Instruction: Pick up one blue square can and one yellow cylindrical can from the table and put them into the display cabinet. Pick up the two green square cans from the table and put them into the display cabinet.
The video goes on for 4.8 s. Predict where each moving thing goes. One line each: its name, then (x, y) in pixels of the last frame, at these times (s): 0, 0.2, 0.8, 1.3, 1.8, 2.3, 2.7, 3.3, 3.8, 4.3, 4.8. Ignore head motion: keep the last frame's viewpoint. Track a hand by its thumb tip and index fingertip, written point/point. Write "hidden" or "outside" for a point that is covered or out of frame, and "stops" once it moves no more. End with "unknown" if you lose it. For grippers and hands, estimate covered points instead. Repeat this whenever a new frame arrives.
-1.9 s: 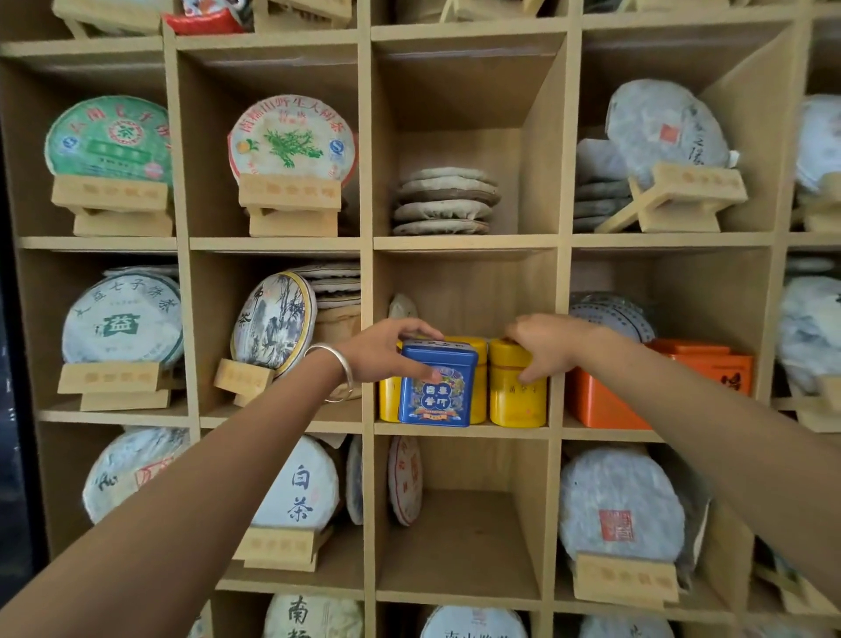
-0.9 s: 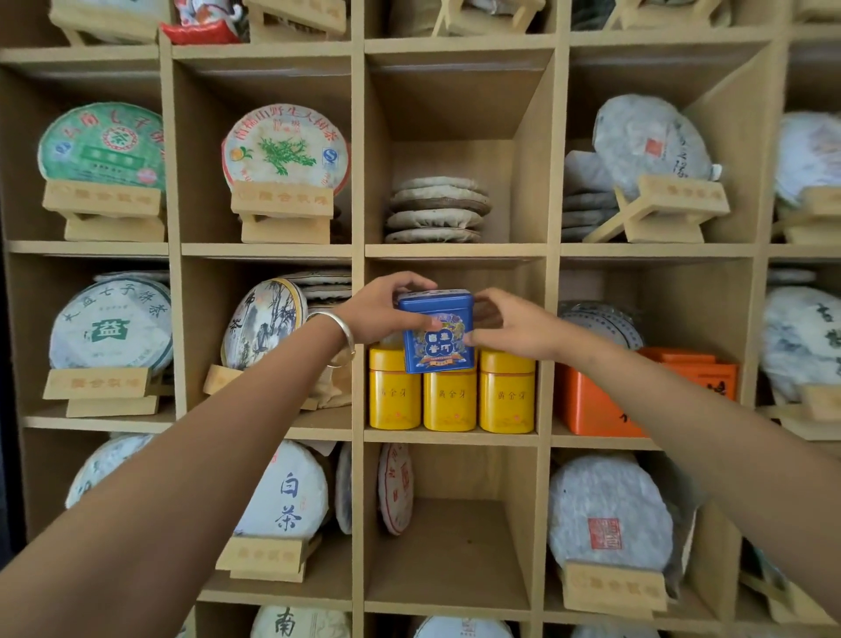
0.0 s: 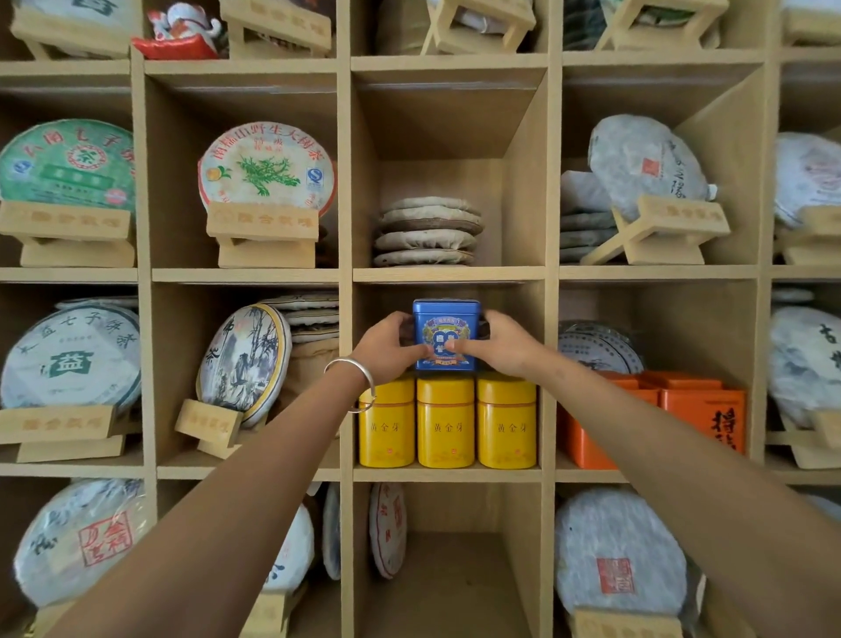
left hand: (431, 351)/(419, 321) (431, 358)/(416, 331) (430, 358)/(408, 326) (436, 353)/(433, 317) (516, 405)/(517, 366) (499, 395)/(505, 372) (505, 399)/(507, 369) (634, 492)/(641, 451) unknown
right hand: (446, 346)/(461, 324) (444, 354)/(458, 334) (445, 354)/(462, 332) (490, 378)/(494, 318) (522, 414)/(520, 370) (516, 410)/(519, 380) (512, 409)/(516, 376) (669, 516)/(671, 466) unknown

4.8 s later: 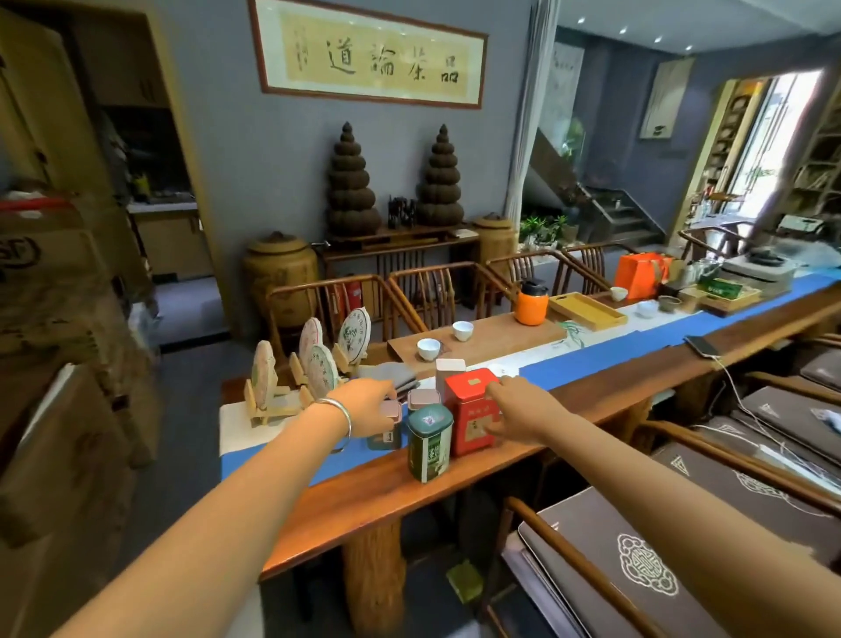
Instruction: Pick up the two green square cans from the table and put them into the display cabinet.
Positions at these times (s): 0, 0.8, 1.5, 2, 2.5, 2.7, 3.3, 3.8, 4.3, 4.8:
green square can with pink lid: (385, 426) (385, 426) (384, 420) (356, 418) (203, 506) (15, 597) hidden hidden hidden hidden
green square can with pink lid: (423, 401) (423, 401) (414, 401) (386, 395) (264, 443) (129, 493) hidden hidden hidden hidden
left hand: (395, 417)/(392, 401) (383, 413)/(379, 376) (382, 427)/(372, 404) (357, 422)/(342, 402) (212, 513)/(172, 500) (44, 597)/outside unknown
right hand: (484, 420)/(489, 397) (415, 382)/(418, 366) (420, 405)/(413, 384) (390, 397)/(378, 382) (272, 447)/(246, 434) (146, 498)/(106, 479) unknown

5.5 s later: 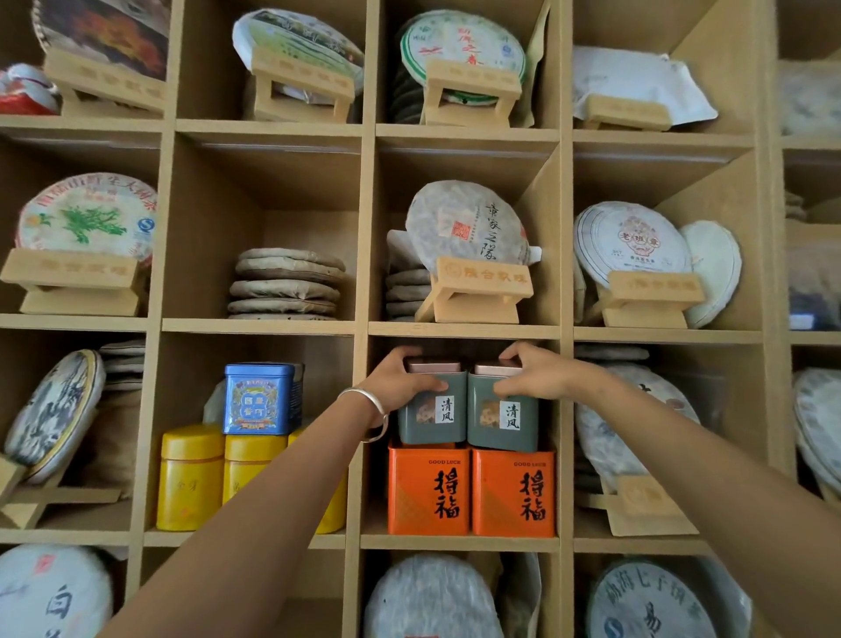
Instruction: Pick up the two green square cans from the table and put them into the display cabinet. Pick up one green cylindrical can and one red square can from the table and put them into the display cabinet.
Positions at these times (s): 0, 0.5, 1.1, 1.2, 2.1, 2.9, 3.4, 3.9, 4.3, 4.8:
left hand: (446, 386)/(422, 353) (442, 381)/(442, 358) (443, 383)/(450, 354) (443, 383)/(450, 355) (444, 383)/(449, 353) (434, 368)/(446, 345) (498, 401)/(508, 388) outside unknown
right hand: (492, 392)/(500, 360) (488, 392)/(500, 358) (491, 401)/(481, 362) (495, 399)/(484, 362) (500, 396)/(483, 359) (503, 392)/(487, 350) (567, 410)/(560, 381) unknown

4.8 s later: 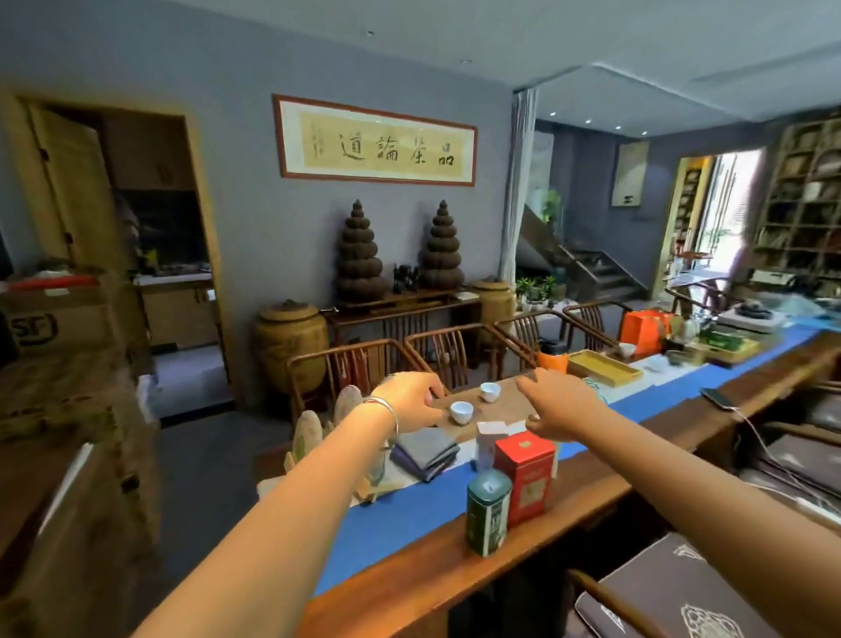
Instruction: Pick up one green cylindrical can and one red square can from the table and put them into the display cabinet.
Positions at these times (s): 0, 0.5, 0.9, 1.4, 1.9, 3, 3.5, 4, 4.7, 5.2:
green and white cylindrical can: (488, 512) (488, 512) (496, 522) (496, 526) (476, 524) hidden hidden hidden hidden hidden
red square can: (523, 476) (523, 476) (516, 458) (512, 462) (516, 464) outside hidden hidden hidden hidden
left hand: (446, 411)/(443, 395) (501, 473)/(479, 448) (503, 495)/(483, 459) (505, 500)/(489, 470) (504, 498)/(474, 467) unknown
right hand: (524, 418)/(522, 388) (540, 453)/(535, 428) (527, 464)/(514, 425) (519, 474)/(506, 440) (527, 473)/(502, 438) outside unknown

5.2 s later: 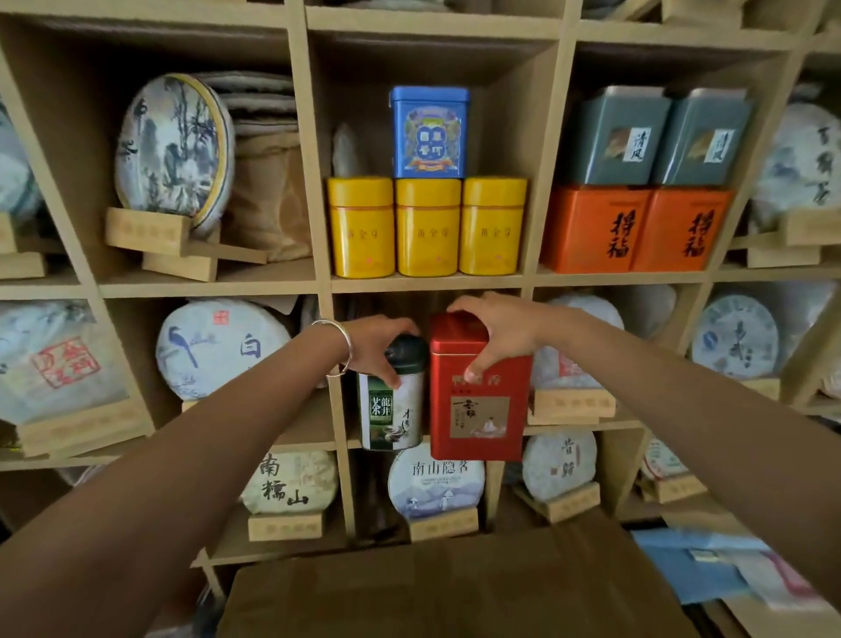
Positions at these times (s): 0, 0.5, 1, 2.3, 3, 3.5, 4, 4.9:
green and white cylindrical can: (392, 393) (382, 388) (384, 387) (387, 385) (385, 385) (385, 387) (384, 386) (368, 370)
red square can: (480, 387) (459, 373) stops
left hand: (398, 385)/(419, 335) (388, 374)/(400, 325) (389, 371)/(406, 327) (381, 369)/(397, 337) (377, 368)/(395, 338) (373, 368)/(395, 341) (373, 367)/(397, 339) (430, 413)/(448, 381)
right hand: (465, 379)/(444, 306) (445, 365)/(436, 302) (446, 364)/(434, 304) (465, 355)/(457, 315) (465, 357)/(459, 317) (467, 356)/(459, 315) (465, 355)/(458, 315) (544, 436)/(558, 393)

